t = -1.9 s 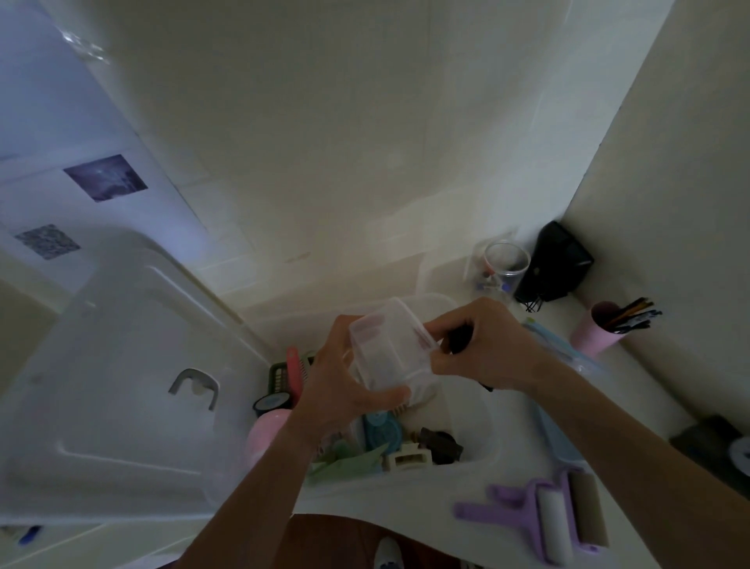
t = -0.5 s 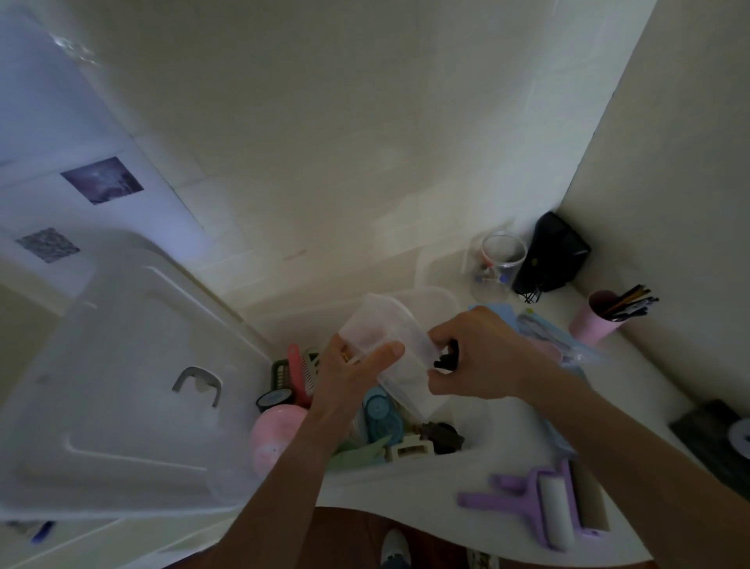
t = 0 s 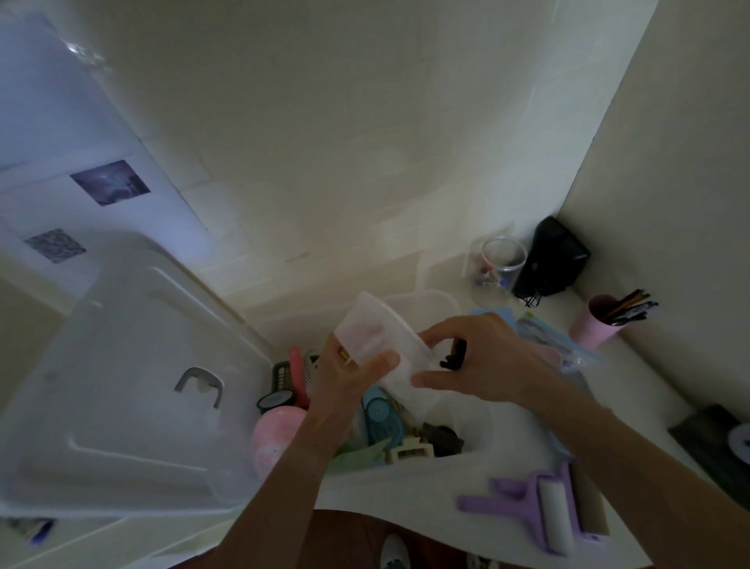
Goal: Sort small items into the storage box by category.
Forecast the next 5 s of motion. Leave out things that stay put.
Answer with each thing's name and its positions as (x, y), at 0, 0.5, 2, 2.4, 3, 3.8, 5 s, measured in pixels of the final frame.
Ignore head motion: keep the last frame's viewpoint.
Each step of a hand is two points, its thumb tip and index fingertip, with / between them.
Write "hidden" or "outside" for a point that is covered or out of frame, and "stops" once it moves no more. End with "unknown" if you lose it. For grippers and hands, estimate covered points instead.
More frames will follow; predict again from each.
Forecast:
small clear lidded container: (387, 345) (418, 339) (398, 342) (403, 340) (412, 349) (389, 374) (323, 386)
black looped hair claw: (455, 354) (478, 358) (482, 334) (477, 332) (478, 329) (413, 272) (324, 425)
left hand: (399, 356)/(386, 326) (410, 336)/(371, 302) (393, 339)/(373, 305) (388, 342)/(417, 372) (412, 356)/(364, 313) (349, 326)/(357, 344) (262, 352)/(308, 383)
right hand: (413, 378)/(412, 342) (442, 358)/(439, 322) (437, 358)/(429, 320) (431, 354)/(428, 320) (448, 338)/(434, 340) (383, 284)/(384, 284) (439, 356)/(424, 356)

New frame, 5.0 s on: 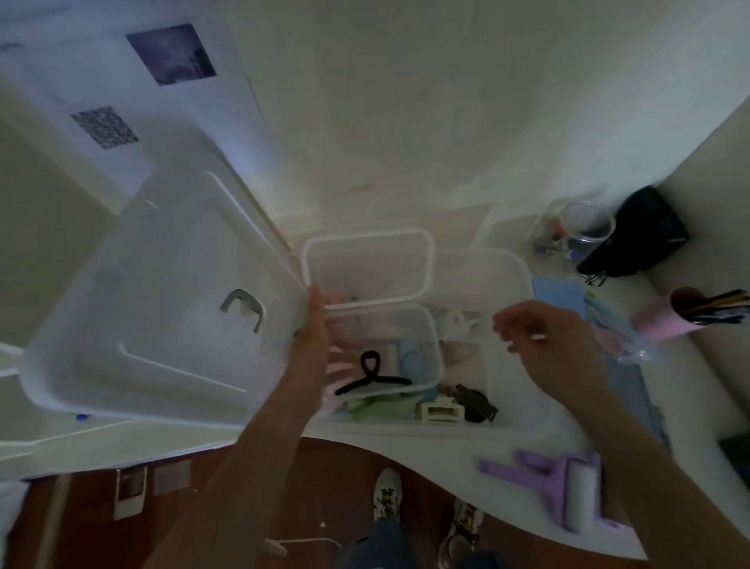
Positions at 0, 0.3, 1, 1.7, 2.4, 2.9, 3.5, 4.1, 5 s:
small clear lidded container: (375, 334) (363, 336) (378, 332) (372, 340) (359, 334) (368, 335) (392, 329) (339, 327) (386, 320)
black looped hair claw: (371, 374) (359, 373) (372, 373) (377, 374) (370, 366) (380, 370) (437, 378) (358, 354) (401, 355)
dark brown hair claw: (472, 402) (467, 400) (411, 341) (367, 349) (364, 343) (373, 345) (410, 347) (358, 327) (381, 331)
beige hair claw: (459, 354) (459, 354) (459, 354) (459, 354) (432, 348) (434, 314) (354, 365) (309, 351) (353, 346)
cream rectangular hair claw: (442, 411) (442, 411) (442, 411) (442, 411) (442, 411) (442, 411) (442, 411) (442, 411) (405, 325)
left hand: (317, 288)/(356, 328) (310, 288)/(347, 328) (323, 287)/(358, 326) (312, 295)/(349, 328) (299, 295)/(339, 325) (309, 296)/(347, 330) (335, 297)/(364, 328) (278, 286)/(313, 316) (329, 278)/(361, 315)
right hand: (510, 326)/(494, 323) (472, 403)/(470, 386) (423, 368)/(418, 324) (471, 322)/(461, 307) (444, 359)/(445, 359) (438, 341)/(454, 321) (362, 374)/(361, 377) (461, 400)/(458, 369) (424, 334)/(419, 312)

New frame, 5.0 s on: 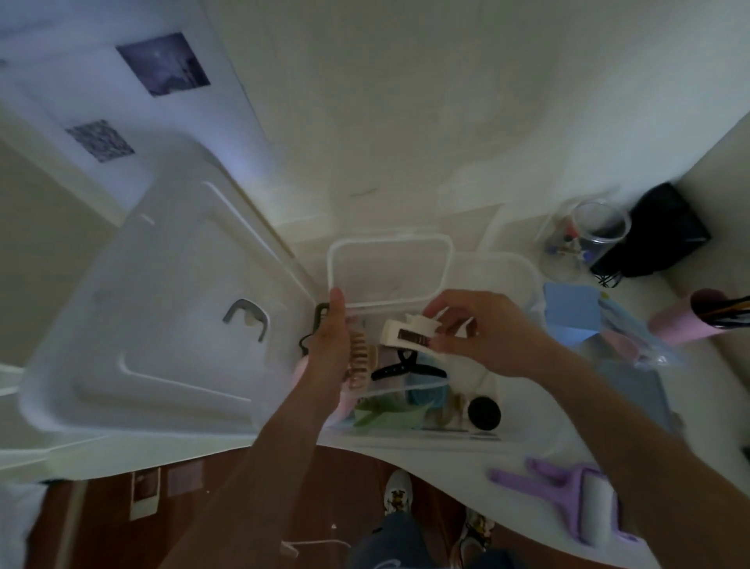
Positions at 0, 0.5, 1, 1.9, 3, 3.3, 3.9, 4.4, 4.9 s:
small clear lidded container: (393, 331) (388, 337) (373, 335) (437, 310) (420, 305) (444, 300) (453, 311) (457, 318) (464, 315)
dark brown hair claw: (388, 341) (402, 342) (392, 339) hidden (435, 300) (458, 295) (466, 306) (479, 310) (481, 300)
beige hair claw: (359, 358) (350, 360) (341, 359) hidden (379, 323) (398, 310) (404, 309) (415, 305) (421, 303)
cream rectangular hair claw: (411, 336) (398, 374) (389, 368) hidden (434, 331) (460, 327) (461, 332) (474, 339) (476, 340)
amber hair claw: (449, 409) (449, 409) (449, 405) (404, 369) (391, 325) (414, 313) (422, 312) (433, 316) (441, 312)
left hand: (333, 288)/(367, 325) (321, 295)/(357, 322) (312, 295)/(349, 325) (377, 303)/(394, 323) (398, 279)/(391, 277) (403, 256)/(413, 259) (399, 301)/(422, 290) (437, 348)/(418, 290) (451, 340)/(423, 282)
right hand: (431, 346)/(426, 323) (490, 324)/(480, 323) (461, 404)/(468, 398) (400, 349)/(417, 358) (502, 249)/(460, 278) (543, 223)/(476, 264) (523, 309)/(492, 288) (521, 326)/(508, 294) (509, 356)/(512, 293)

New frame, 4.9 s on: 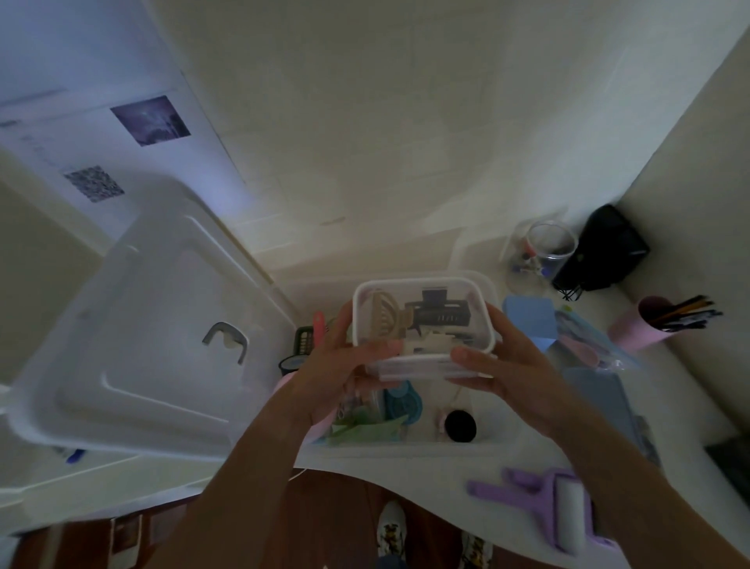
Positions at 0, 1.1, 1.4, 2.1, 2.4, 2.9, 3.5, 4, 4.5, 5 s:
small clear lidded container: (422, 325) (438, 312) (463, 339) (610, 411) (602, 412) (624, 418) stops
dark brown hair claw: (437, 311) (463, 305) (492, 338) (650, 431) (637, 433) stops
beige hair claw: (383, 316) (394, 306) (423, 326) (618, 389) stops
cream rectangular hair claw: (431, 345) (456, 326) (485, 359) (621, 432) (609, 433) stops
amber hair claw: (397, 321) (409, 312) (436, 333) (622, 400) (617, 397) stops
round black disc with pink bow: (459, 426) (459, 426) (459, 426) (459, 426) (459, 426) (459, 426) (460, 429) (441, 378) (476, 327) (500, 314)
left hand: (403, 343)/(382, 296) (428, 364)/(406, 303) (459, 399)/(447, 329) (600, 428)/(606, 420) (604, 417)/(614, 413) (395, 407)/(393, 390) (392, 389)/(393, 375) (401, 370)/(401, 353) (450, 325)/(451, 309) (484, 323)/(489, 309)
right hand: (455, 356)/(458, 300) (469, 360)/(498, 285) (507, 403)/(534, 317) (608, 432)/(709, 441) (602, 435)/(692, 438) (460, 417)/(449, 401) (443, 415)/(444, 415) (442, 374)/(447, 372) (473, 340)/(475, 323) (512, 332)/(502, 299)

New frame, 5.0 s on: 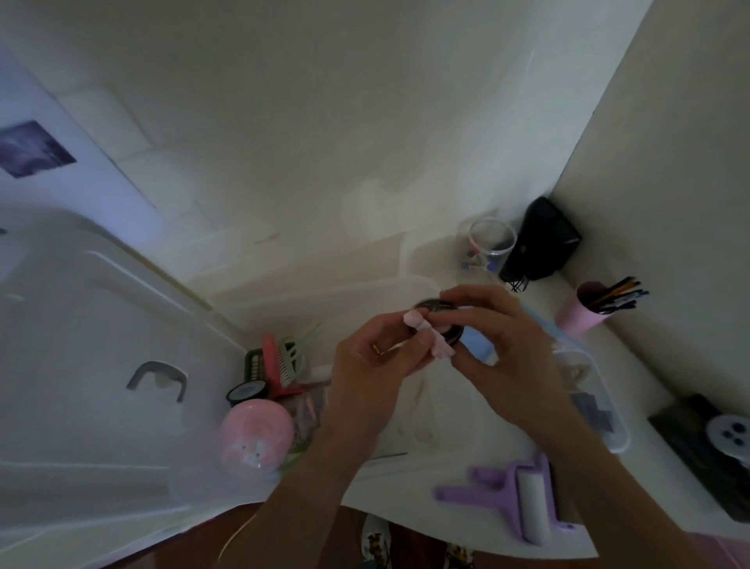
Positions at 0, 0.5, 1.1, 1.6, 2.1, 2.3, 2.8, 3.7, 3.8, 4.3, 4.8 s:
round black disc with pink bow: (436, 325) (425, 336) (500, 412) (475, 406) stops
small green brush: (292, 357) (292, 357) (292, 357) (292, 357) (292, 357) (292, 357) (293, 357) (215, 337) (209, 341) (196, 349) (344, 322)
red lint roller: (273, 368) (273, 368) (273, 368) (273, 368) (273, 368) (273, 368) (269, 358) (279, 378) (279, 382) (265, 359) (439, 347)
left hand: (419, 337)/(424, 321) (421, 351)/(407, 323) (455, 421)/(447, 408) (433, 418)/(418, 401) (333, 395)/(322, 380) (302, 369)/(278, 342) (274, 377)/(265, 362) (206, 337)/(194, 327) (197, 342)/(185, 333) (187, 352)/(171, 348) (343, 328)/(330, 319)
right hand: (448, 342)/(433, 311) (441, 361)/(442, 357) (510, 426)/(511, 417) (480, 408)/(480, 410) (409, 340)/(413, 319) (349, 360)/(357, 329) (304, 336)/(306, 338) (291, 383)/(273, 356) (281, 371)/(283, 367) (292, 346)/(286, 344) (487, 384)/(493, 368)

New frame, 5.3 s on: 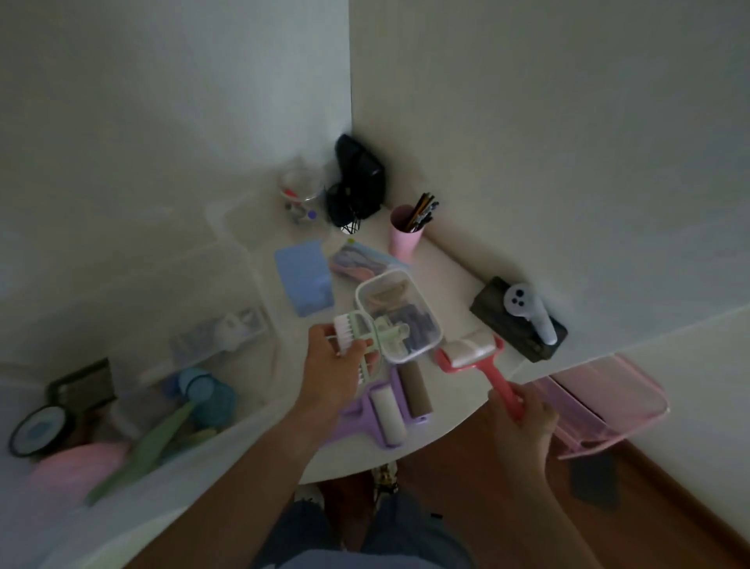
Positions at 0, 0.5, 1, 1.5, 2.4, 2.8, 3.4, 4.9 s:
small green brush: (361, 338) (370, 372) (192, 372) (188, 375) (158, 292) (174, 324) (225, 338) (328, 356)
red lint roller: (477, 357) (449, 362) stops
small green dustpan: (150, 448) (150, 448) (150, 448) (149, 435) (165, 332) (215, 330) (234, 317) (327, 348)
left hand: (361, 342)/(347, 336) (364, 374)/(360, 362) (165, 374)/(174, 372) (110, 459)/(108, 478) (165, 399)/(134, 364) (187, 402)/(165, 355) (208, 390)/(182, 358) (320, 403)/(324, 385)
right hand: (491, 393)/(497, 386) (442, 392)/(463, 385) (209, 371)/(204, 350) (185, 402)/(190, 398) (159, 335)/(164, 290) (177, 365)/(185, 359) (218, 369)/(246, 352) (334, 358)/(346, 344)

